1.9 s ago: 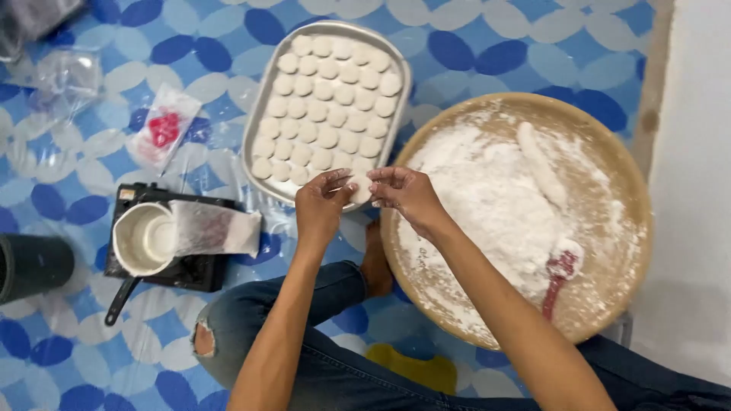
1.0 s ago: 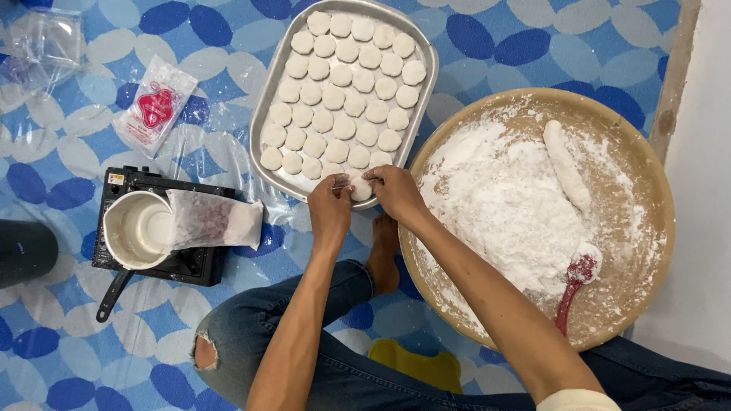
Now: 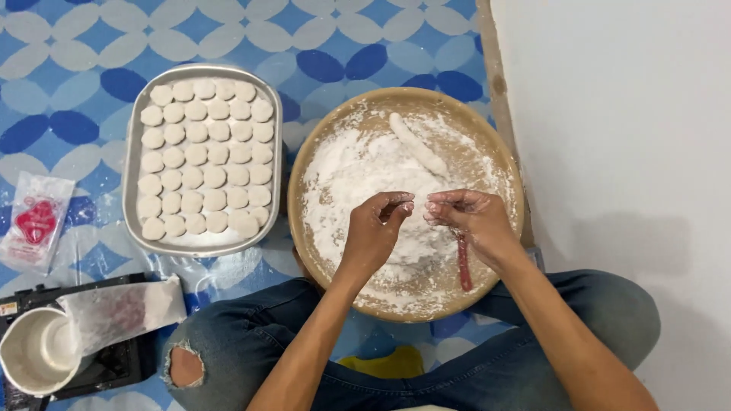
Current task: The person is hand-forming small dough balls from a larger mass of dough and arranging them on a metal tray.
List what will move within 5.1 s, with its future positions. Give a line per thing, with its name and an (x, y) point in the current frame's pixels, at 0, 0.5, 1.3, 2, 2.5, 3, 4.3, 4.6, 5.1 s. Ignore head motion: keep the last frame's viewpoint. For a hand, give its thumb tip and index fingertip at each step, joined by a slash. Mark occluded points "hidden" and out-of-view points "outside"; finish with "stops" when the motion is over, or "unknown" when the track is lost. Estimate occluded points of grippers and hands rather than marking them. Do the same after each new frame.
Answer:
small white dough ball: hidden hidden hidden hidden (456, 158) (446, 149) (499, 169) (469, 162) hidden
left hand: (410, 206)/(412, 198) (438, 224)/(447, 216) (436, 196)/(441, 197) (428, 164)/(427, 190) (442, 161)/(448, 148) (438, 159)/(442, 133) (439, 165)/(450, 143) (449, 123)/(475, 143) (439, 178)/(481, 173)
right hand: (431, 210)/(434, 198) (462, 198)/(451, 188) (481, 189)/(484, 180) (435, 171)/(443, 163) (449, 159)/(451, 152) (440, 164)/(451, 145) (501, 168)/(502, 165) (481, 173)/(481, 157) (460, 216)/(454, 159)

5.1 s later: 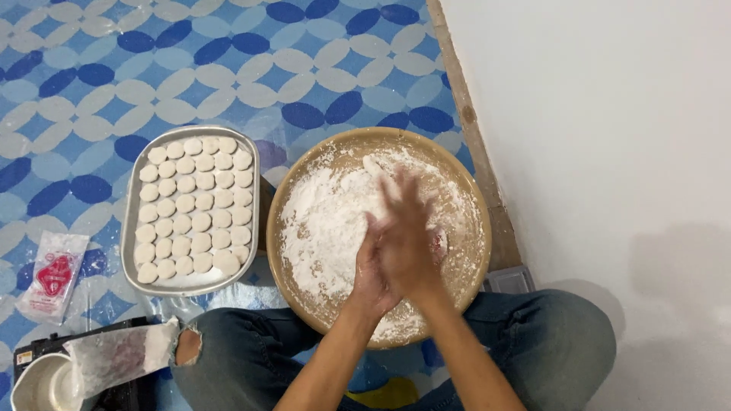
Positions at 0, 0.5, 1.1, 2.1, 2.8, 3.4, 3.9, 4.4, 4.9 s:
small white dough ball: hidden hidden hidden hidden (404, 203) hidden hidden hidden (400, 264)
left hand: (371, 206)/(417, 199) (312, 237)/(360, 211) (369, 223)/(347, 207) (409, 198)/(410, 195) (383, 164)/(425, 171) (328, 203)/(390, 194) (285, 229)/(351, 189) (322, 247)/(386, 225) (394, 262)/(404, 244)
right hand: (382, 237)/(379, 188) (324, 310)/(324, 245) (414, 216)/(425, 206) (417, 190)/(419, 188) (413, 216)/(400, 199) (345, 233)/(341, 190) (331, 307)/(337, 225) (383, 249)/(384, 180) (425, 202)/(422, 152)

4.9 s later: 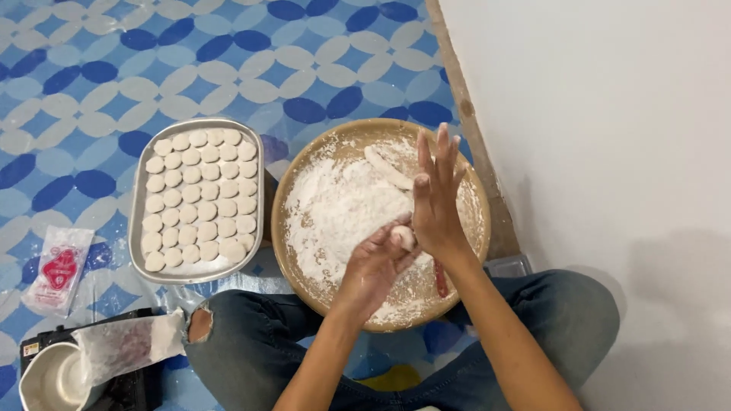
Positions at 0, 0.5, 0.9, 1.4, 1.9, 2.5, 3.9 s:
small white dough ball: (402, 237) (392, 214) (395, 215) (388, 224) hidden hidden hidden
left hand: (395, 237)/(405, 221) (399, 226)/(395, 205) (395, 239)/(386, 195) (387, 226)/(387, 214) (329, 204)/(376, 178) (312, 207)/(363, 188) (346, 244)/(355, 213)
right hand: (424, 174)/(421, 129) (389, 236)/(388, 199) (392, 228)/(388, 200) (397, 236)/(387, 212) (338, 246)/(341, 194) (380, 214)/(384, 182) (389, 243)/(404, 212)

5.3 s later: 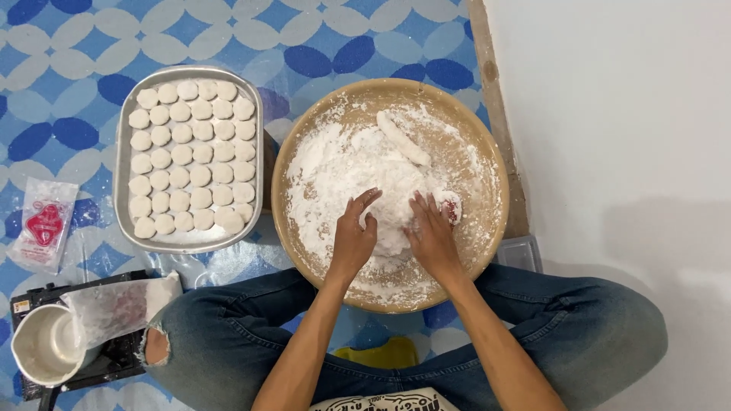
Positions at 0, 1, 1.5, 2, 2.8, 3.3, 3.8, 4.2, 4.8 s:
small white dough ball: hidden (398, 227) hidden hidden (404, 234) (413, 226) (414, 226) (417, 218) (397, 217)
left hand: (369, 220)/(380, 190) (404, 233)/(389, 184) (359, 188)/(412, 178) (328, 199)/(387, 167) (362, 203)/(399, 176) (434, 260)/(421, 191) (395, 201)/(414, 187) (418, 230)/(414, 202) (399, 220)/(397, 203)
right hand: (401, 229)/(409, 201) (389, 237)/(384, 207) (380, 222)/(377, 174) (420, 208)/(429, 141) (391, 215)/(409, 165) (413, 238)/(411, 191) (416, 245)/(412, 216) (422, 245)/(423, 216) (436, 220)/(439, 210)

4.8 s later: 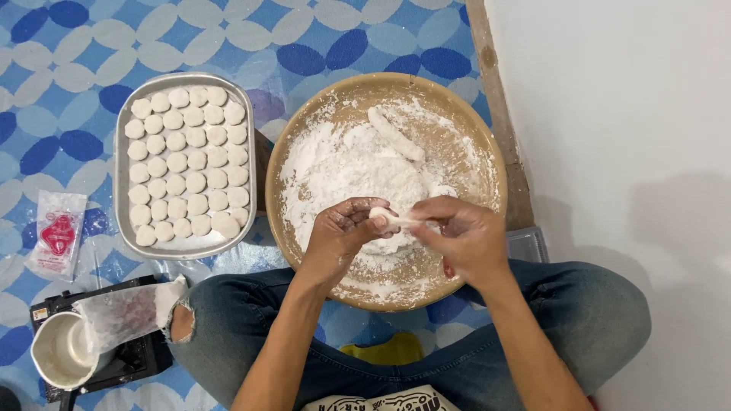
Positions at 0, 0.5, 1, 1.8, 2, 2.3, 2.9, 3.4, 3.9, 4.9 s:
small white dough ball: (380, 218) (341, 207) (333, 206) (334, 217) hidden hidden hidden hidden hidden hidden
tiny white dough scrap: (407, 221) (433, 153) (431, 154) (435, 150) stops
left hand: (382, 221)/(382, 203) (340, 202)/(344, 190) (331, 202)/(344, 186) (326, 196)/(344, 189) (352, 206)/(338, 167) (354, 225)/(360, 170) (299, 212)/(381, 173) (310, 248)/(356, 190) (287, 225)/(361, 190) (385, 231)/(411, 210)
right hand: (420, 220)/(421, 209) (437, 158)/(446, 141) (432, 161)/(432, 141) (424, 156)/(422, 148) (425, 144)/(422, 134) (346, 206)/(340, 161) (337, 210)/(377, 168) (305, 319)/(323, 224) (326, 277)/(346, 191) (420, 197)/(424, 121)

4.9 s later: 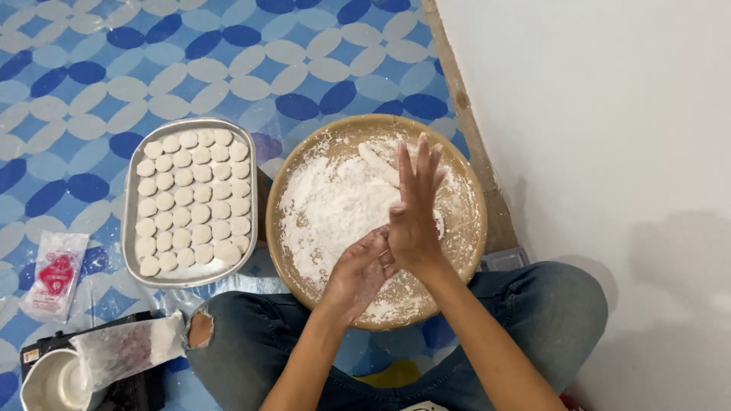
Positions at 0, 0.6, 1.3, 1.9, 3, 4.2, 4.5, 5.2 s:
left hand: (376, 237)/(398, 220) (366, 245)/(379, 227) (366, 293)/(354, 281) (345, 278)/(336, 267) (344, 267)/(340, 259) (380, 259)/(382, 250) (380, 259)/(377, 242) (367, 248)/(377, 255)
right hand: (403, 200)/(404, 141) (406, 236)/(394, 210) (410, 271)/(400, 244) (425, 253)/(418, 231) (421, 255)/(408, 232) (372, 273)/(372, 256) (370, 274)/(368, 241) (381, 266)/(375, 238)

